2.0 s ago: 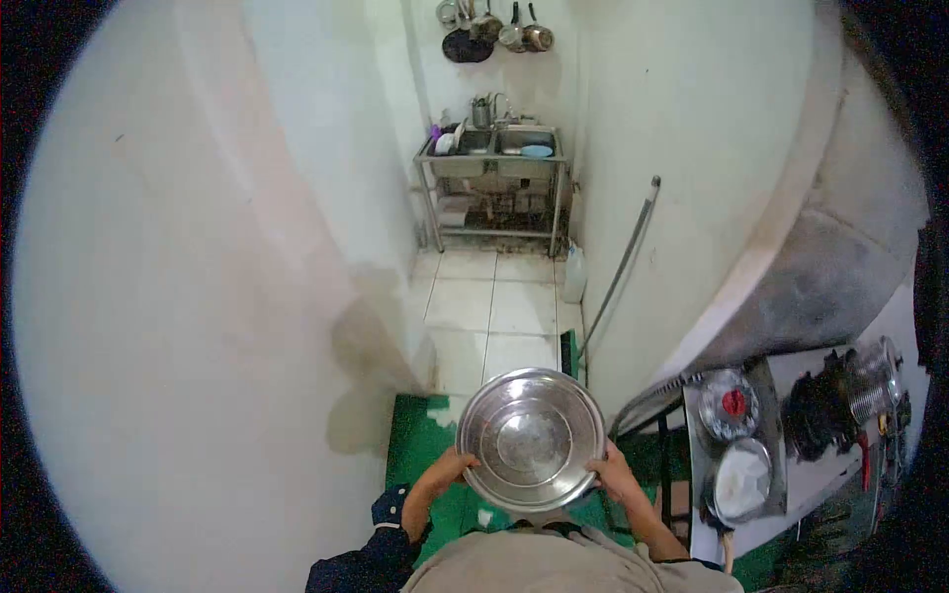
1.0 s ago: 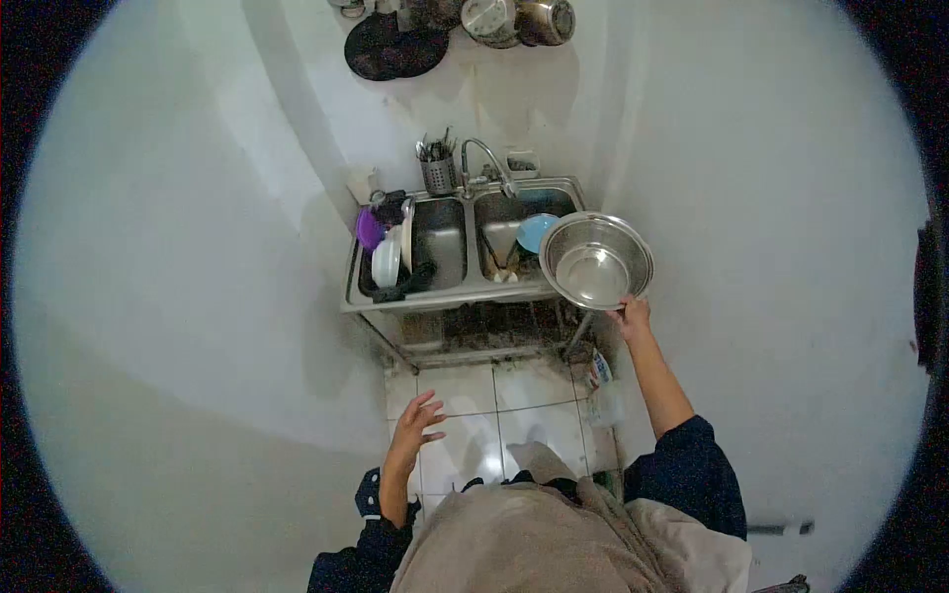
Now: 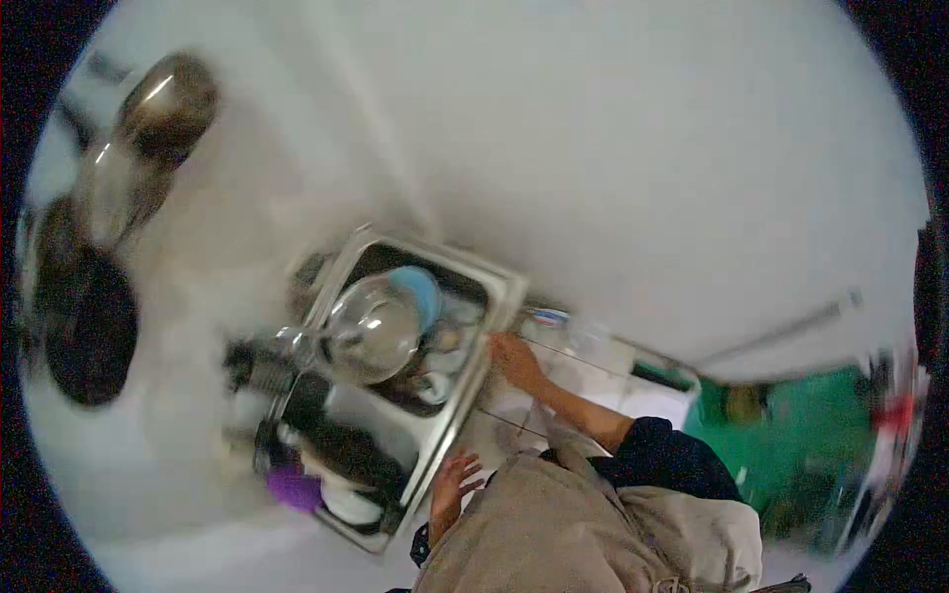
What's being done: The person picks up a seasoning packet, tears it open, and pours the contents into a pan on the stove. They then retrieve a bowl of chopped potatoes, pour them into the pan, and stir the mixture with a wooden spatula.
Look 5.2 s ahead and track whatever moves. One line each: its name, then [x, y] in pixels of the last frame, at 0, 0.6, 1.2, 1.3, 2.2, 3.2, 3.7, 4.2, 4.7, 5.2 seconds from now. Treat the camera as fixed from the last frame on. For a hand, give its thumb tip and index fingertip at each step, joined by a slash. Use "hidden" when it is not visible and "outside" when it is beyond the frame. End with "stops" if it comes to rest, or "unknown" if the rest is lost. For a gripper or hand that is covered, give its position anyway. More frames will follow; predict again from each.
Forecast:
left hand: [461, 460]/[465, 449] [714, 441]/[702, 434] [837, 408]/[831, 406] [862, 413]/[858, 412] [904, 328]/[902, 328] [871, 203]/[869, 200] [876, 205]/[876, 203] [908, 268]/[908, 266] unknown
right hand: [494, 351]/[492, 337] [756, 516]/[758, 511] [765, 519]/[764, 519] [754, 545]/[751, 548] [882, 395]/[881, 396] [896, 265]/[896, 265] [885, 316]/[884, 319] [892, 344]/[890, 348] unknown

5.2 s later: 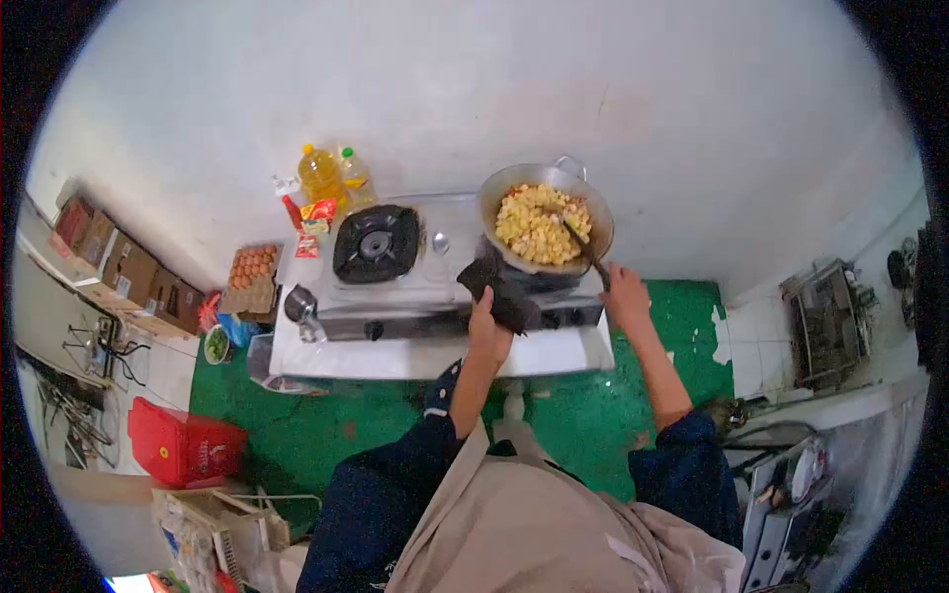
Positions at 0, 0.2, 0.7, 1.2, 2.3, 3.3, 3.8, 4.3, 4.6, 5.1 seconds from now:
dark cloth: [500, 296] [540, 212] [556, 191] [523, 169] [512, 180] [523, 168] [512, 190] [520, 171] [517, 176] [514, 184]
wooden spatula: [581, 245] [579, 231] [612, 170] [596, 230] [605, 220] [594, 208] [591, 201] [605, 195] [609, 219] [590, 243]
left hand: [488, 289]/[491, 277] [493, 262]/[508, 248] [522, 256]/[515, 259] [496, 239]/[494, 239] [495, 241]/[491, 239] [499, 233]/[493, 234] [493, 239]/[480, 238] stops
right hand: [611, 292]/[614, 268] [616, 272]/[613, 252] [645, 155]/[649, 154] [626, 222]/[621, 224] [641, 190]/[650, 191] [654, 257]/[638, 227] [624, 204]/[620, 198] [667, 228]/[652, 205] [643, 191]/[649, 193] [617, 250]/[611, 245]

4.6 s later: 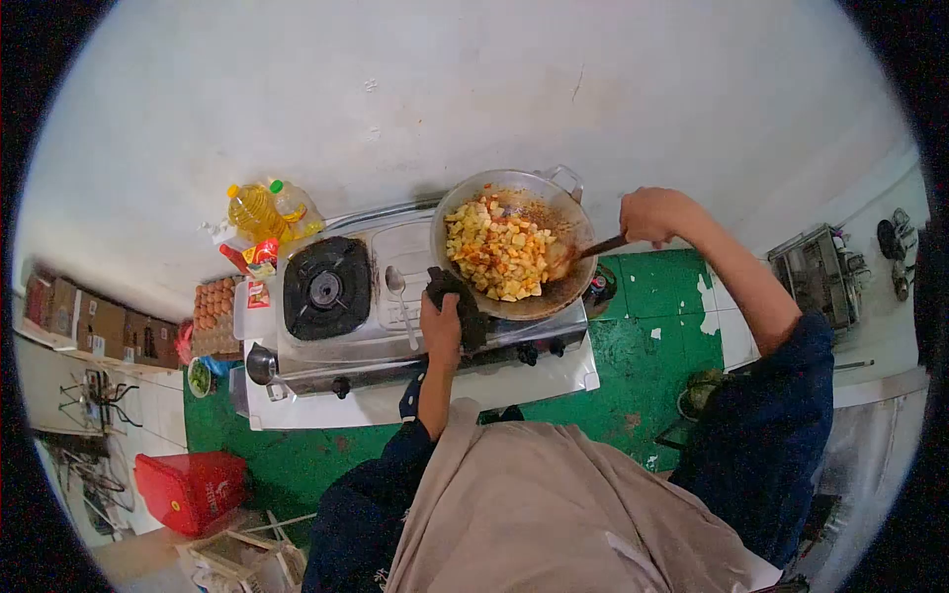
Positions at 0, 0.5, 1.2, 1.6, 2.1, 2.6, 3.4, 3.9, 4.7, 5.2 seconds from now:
dark cloth: [461, 305] [461, 303] [458, 304] [459, 303] [462, 307] [461, 305] [458, 299] [446, 292] stops
wooden spatula: [590, 251] [567, 275] [597, 212] [567, 271] [542, 303] [558, 293] [608, 240] [571, 233] [540, 212] [556, 217]
left hand: [450, 293]/[444, 288] [450, 294]/[444, 286] [451, 291]/[443, 288] [451, 292]/[439, 286] [454, 293]/[444, 286] [454, 292]/[446, 288] [447, 289]/[426, 280] [440, 278]/[430, 272] stops
right hand: [636, 231]/[642, 231] [601, 298]/[594, 287] [655, 233]/[651, 223] [609, 258]/[614, 264] [568, 319]/[559, 315] [594, 317]/[573, 322] [667, 276]/[670, 268] [600, 249]/[602, 239] [596, 246]/[585, 222] [616, 261]/[600, 229]

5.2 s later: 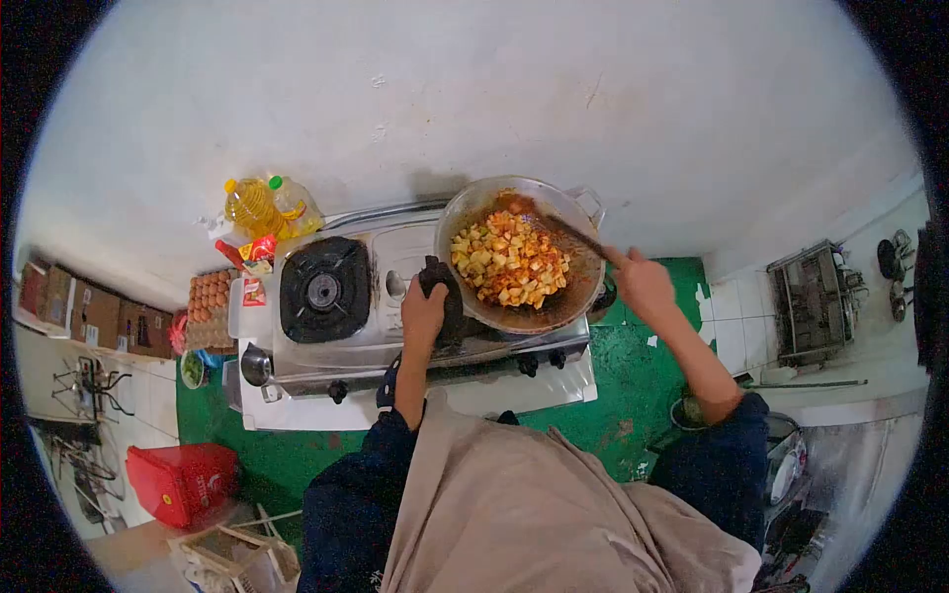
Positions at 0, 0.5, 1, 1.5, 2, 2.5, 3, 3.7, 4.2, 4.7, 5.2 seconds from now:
wooden spatula: [566, 231] [597, 226] [605, 243] [567, 285] [592, 278] [561, 287] [615, 255] [518, 295] [570, 276] [515, 210] [587, 207]
right hand: [625, 280]/[611, 247] [657, 264]/[646, 244] [645, 232]/[649, 232] [600, 302]/[596, 296] [627, 313]/[625, 289] [630, 345]/[613, 319] [638, 227]/[643, 225] [548, 321]/[537, 325] [615, 322]/[605, 318] [587, 258]/[571, 231] [650, 255]/[643, 232]

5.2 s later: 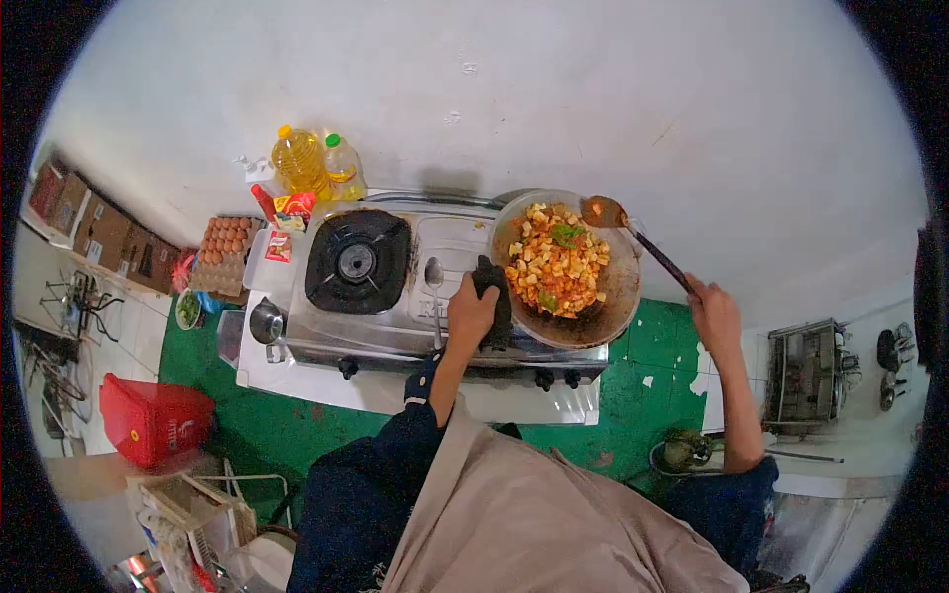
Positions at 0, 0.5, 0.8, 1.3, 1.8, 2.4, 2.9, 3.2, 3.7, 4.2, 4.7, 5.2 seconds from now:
wooden spatula: [644, 242] [591, 277] [661, 253] [617, 301] [624, 317] [666, 259] [612, 303] [627, 310] [629, 325] [641, 254] [637, 292] [593, 251]
right hand: [691, 299]/[689, 277] [661, 321]/[643, 301] [726, 302]/[715, 280] [656, 308]/[648, 306] [656, 352]/[654, 337] [703, 297]/[698, 280] [640, 326]/[634, 320] [650, 347]/[650, 327] [674, 389]/[665, 358] [677, 275]/[676, 271] [686, 358]/[678, 325] [645, 299]/[633, 274]

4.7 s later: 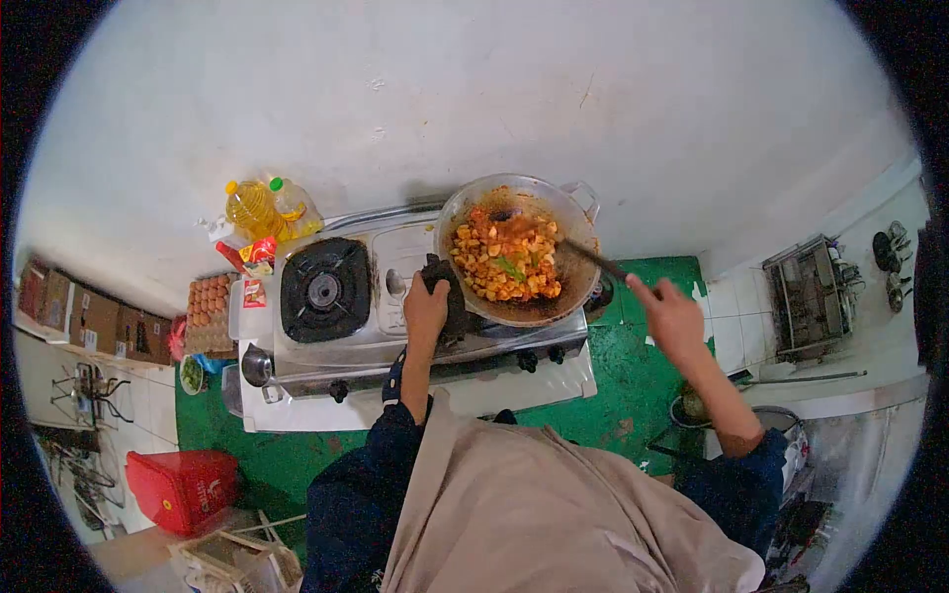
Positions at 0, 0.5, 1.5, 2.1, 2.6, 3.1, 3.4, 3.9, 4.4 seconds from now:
wooden spatula: [584, 254] [533, 225] [599, 223] [573, 275] [582, 287] [592, 223] [582, 276] [584, 284] [581, 289]
right hand: [654, 307]/[635, 276] [597, 258]/[580, 237] [679, 277]/[657, 249] [617, 278]/[613, 279] [613, 314]/[605, 298] [650, 278]/[636, 249] [613, 293]/[607, 283] [610, 313]/[602, 289] [652, 338]/[626, 312]

